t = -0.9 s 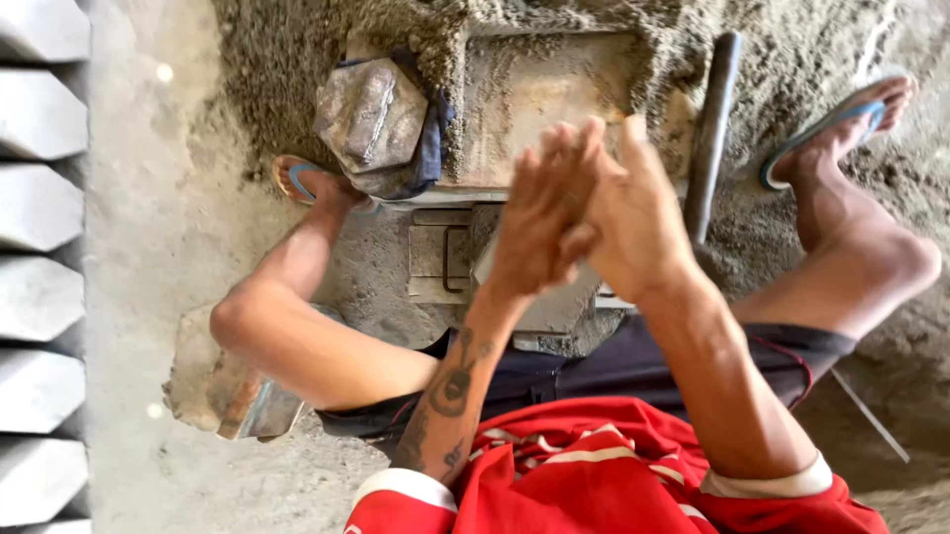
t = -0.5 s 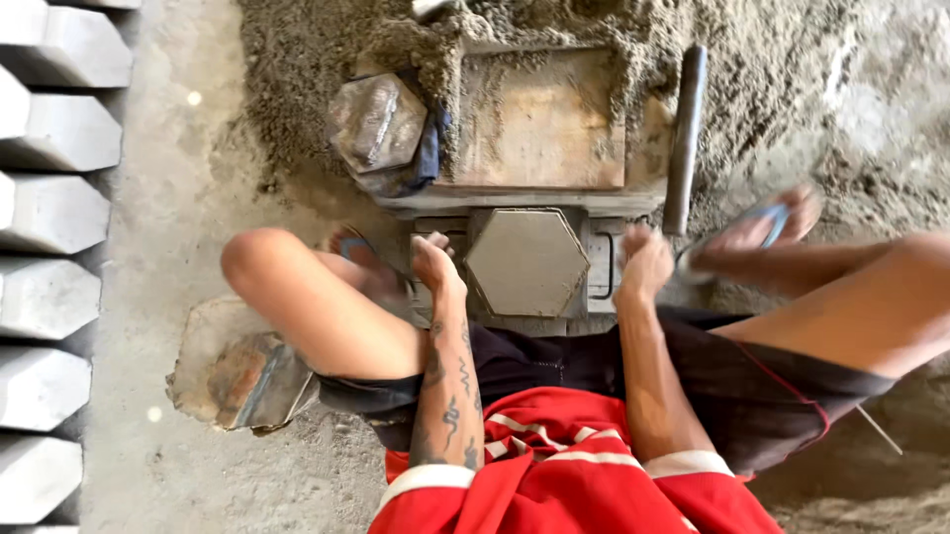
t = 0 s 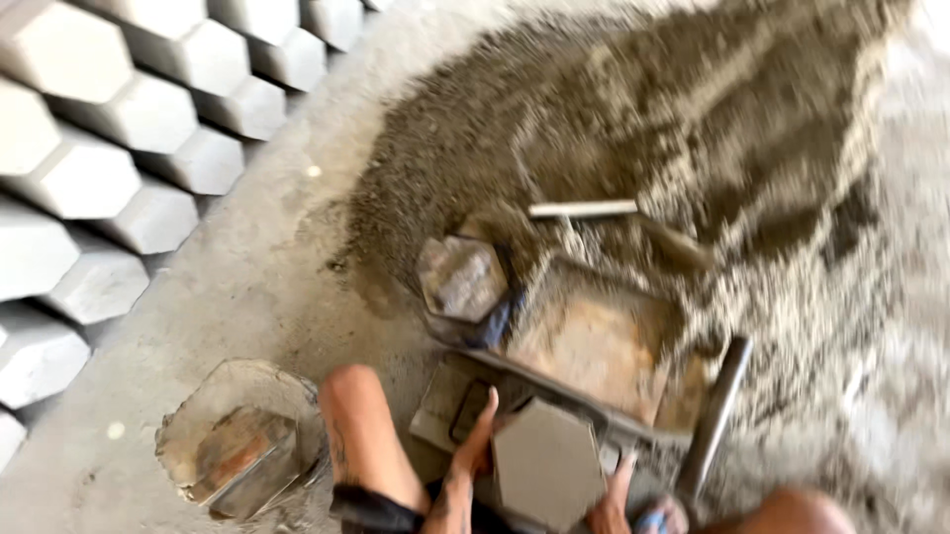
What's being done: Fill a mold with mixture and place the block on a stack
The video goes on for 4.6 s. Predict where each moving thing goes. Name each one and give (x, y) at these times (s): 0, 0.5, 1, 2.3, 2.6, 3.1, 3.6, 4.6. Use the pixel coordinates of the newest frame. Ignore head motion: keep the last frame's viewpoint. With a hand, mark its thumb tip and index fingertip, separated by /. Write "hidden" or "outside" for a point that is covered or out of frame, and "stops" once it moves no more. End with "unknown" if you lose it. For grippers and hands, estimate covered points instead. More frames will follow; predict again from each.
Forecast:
fresh hexagonal concrete block: (546, 464) outside hidden hidden hidden hidden hidden outside
left hand: (493, 385)/(523, 425) (41, 532)/(247, 449) unknown
right hand: (589, 447)/(621, 427) (566, 401)/(582, 332) unknown

